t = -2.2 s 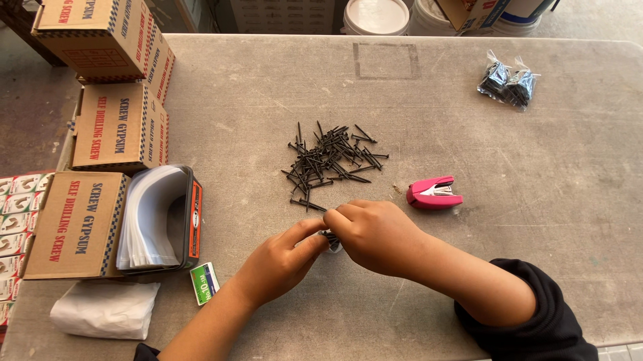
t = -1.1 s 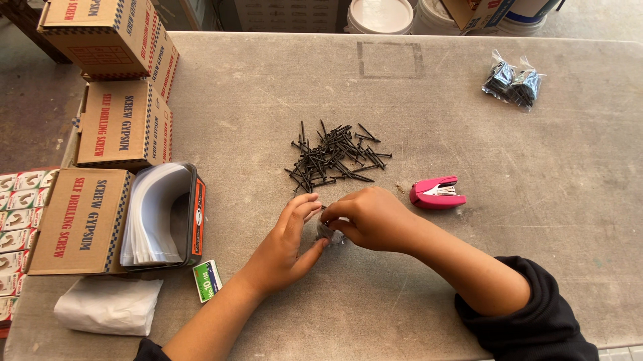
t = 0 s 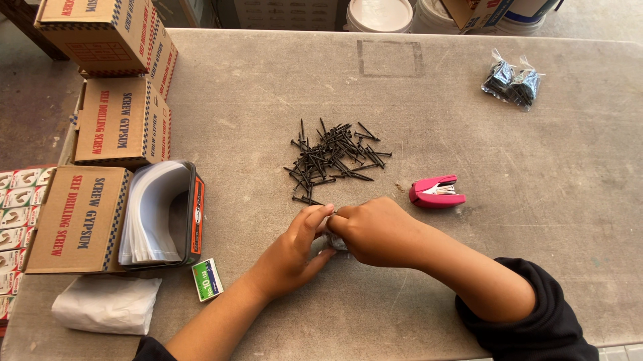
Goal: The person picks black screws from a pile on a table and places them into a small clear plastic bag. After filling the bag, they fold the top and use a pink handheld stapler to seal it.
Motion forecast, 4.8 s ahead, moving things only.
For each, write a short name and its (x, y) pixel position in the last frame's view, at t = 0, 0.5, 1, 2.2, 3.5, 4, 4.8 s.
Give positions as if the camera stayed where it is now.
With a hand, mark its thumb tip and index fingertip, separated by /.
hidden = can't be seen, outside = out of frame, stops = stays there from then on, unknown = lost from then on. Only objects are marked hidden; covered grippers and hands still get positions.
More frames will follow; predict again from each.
small clear plastic bag: (336, 242) (346, 255) (346, 253) (337, 238) (333, 230) (330, 241) (344, 246)
left hand: (328, 250)/(332, 206) (339, 270)/(346, 234) (333, 268)/(339, 269) (321, 255)/(329, 247) (326, 236)/(334, 236) (341, 262)/(326, 190) (344, 257)/(328, 191)
right hand: (348, 234)/(345, 231) (370, 256)/(354, 248) (335, 203)/(337, 200) (311, 200)/(318, 196) (337, 230)/(344, 220) (338, 235)/(331, 217) (351, 240)/(358, 216)

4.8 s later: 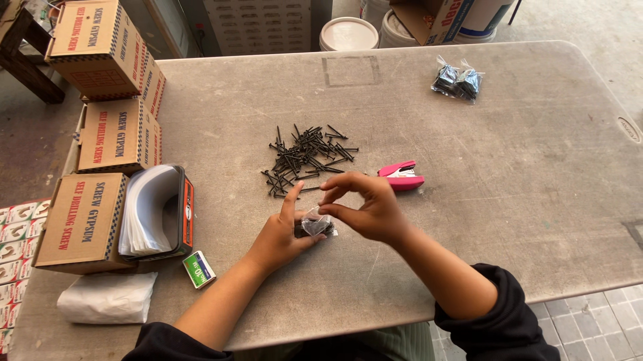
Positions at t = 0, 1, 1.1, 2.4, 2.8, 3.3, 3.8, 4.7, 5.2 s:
small clear plastic bag: (316, 225) (322, 229) (323, 230) (315, 208) stops
few black screws: hidden hidden hidden (332, 171) (338, 178) (311, 207) (315, 212) hidden hidden
left hand: (321, 239)/(302, 183) (326, 246)/(331, 218) (323, 242)/(328, 221) (302, 218)/(310, 215) (304, 219)/(311, 217) (305, 219)/(313, 216) (309, 219)/(316, 216) (308, 224)/(313, 224) (306, 224)/(311, 223)
right hand: (319, 214)/(321, 191) (336, 220)/(340, 220) (337, 222)/(341, 222) (337, 179)/(343, 174) (347, 181)/(345, 176) (319, 209)/(318, 206) (326, 212)/(324, 209) (325, 167)/(320, 164) (342, 161)/(340, 154)

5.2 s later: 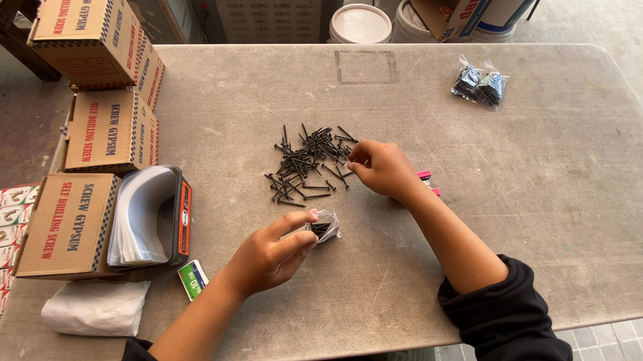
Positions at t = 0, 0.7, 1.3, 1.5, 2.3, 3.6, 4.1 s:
small clear plastic bag: (323, 227) (324, 226) (324, 232) (321, 232) (318, 236) (318, 240) (316, 241)
few black screws: (350, 170) (341, 176) (322, 203) (310, 220) hidden hidden hidden
left hand: (313, 241)/(318, 241) (312, 242)/(317, 241) (311, 238)/(316, 237) (307, 233)/(314, 232) (302, 245)/(304, 242) (303, 252)/(303, 250) (303, 252)/(303, 250)
right hand: (353, 166)/(350, 158) (353, 176)/(347, 182) (318, 209)/(312, 182) (314, 220)/(311, 217) (320, 234)/(315, 236) (333, 191)/(328, 187) (324, 195)/(317, 199)

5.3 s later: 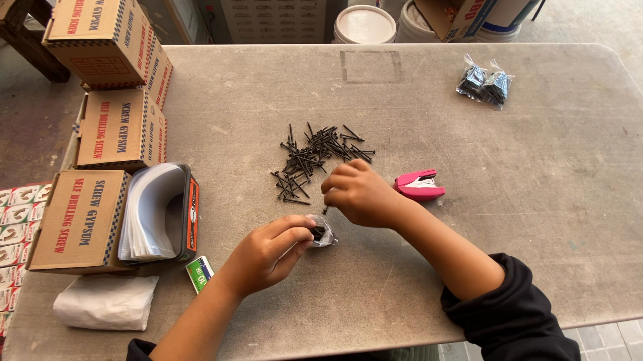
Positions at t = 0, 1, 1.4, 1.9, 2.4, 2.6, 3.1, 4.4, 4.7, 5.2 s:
few black screws: hidden (360, 174) (360, 174) (361, 176) (354, 175) (347, 178) (353, 177) (307, 216) (311, 220) hidden
left hand: (306, 245)/(310, 238) (316, 243)/(316, 244) (308, 236)/(309, 237) (306, 233)/(308, 233) (307, 231)/(309, 233) (308, 230)/(310, 232) (308, 232)/(309, 233) (308, 230)/(309, 227) (315, 235)/(317, 235) (310, 232)/(310, 232)
right hand: (327, 200)/(328, 203) (329, 239)/(321, 241) (360, 179)/(345, 173) (367, 179)/(370, 174) (357, 177)/(354, 173) (346, 175)/(353, 178) (359, 181)/(357, 174) (310, 219)/(311, 220) (316, 224)/(323, 229) (331, 221)/(326, 226)

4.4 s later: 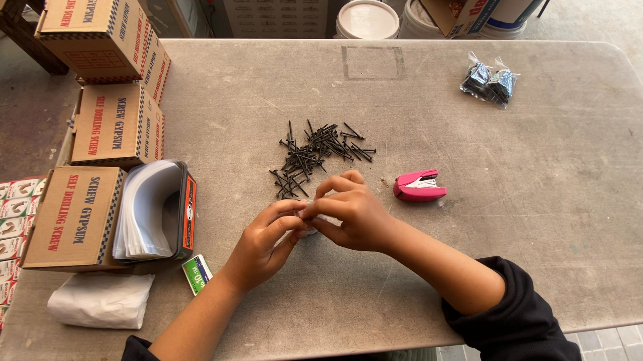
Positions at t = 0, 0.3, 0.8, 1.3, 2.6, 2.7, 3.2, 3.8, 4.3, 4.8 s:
few black screws: hidden hidden hidden hidden (334, 201) (331, 203) (324, 186) (302, 214) hidden hidden
right hand: (307, 218)/(308, 220) (314, 224)/(320, 228) (328, 220)/(323, 225) (321, 154)/(321, 158) (337, 203)/(333, 197) (333, 201)/(337, 199) (325, 190)/(331, 192) (309, 221)/(315, 215) (311, 228)/(310, 225) (325, 182)/(334, 183)

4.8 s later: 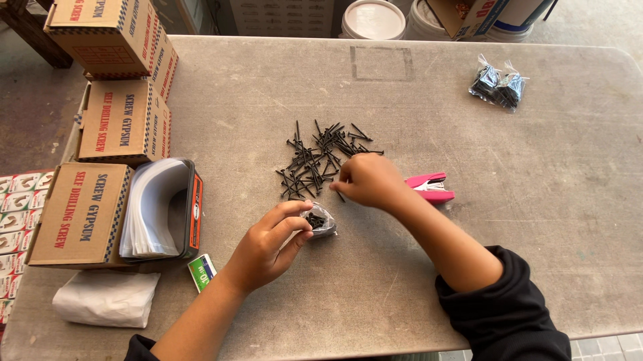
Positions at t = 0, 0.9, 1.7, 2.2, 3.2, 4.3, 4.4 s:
few black screws: hidden (344, 152) (346, 163) (336, 174) (313, 217) hidden hidden
right hand: (333, 183)/(342, 184) (345, 154)/(350, 156) (349, 168)/(350, 165) (341, 164)/(338, 171) (314, 219)/(313, 216) (339, 171)/(337, 172) (343, 169)/(340, 172)

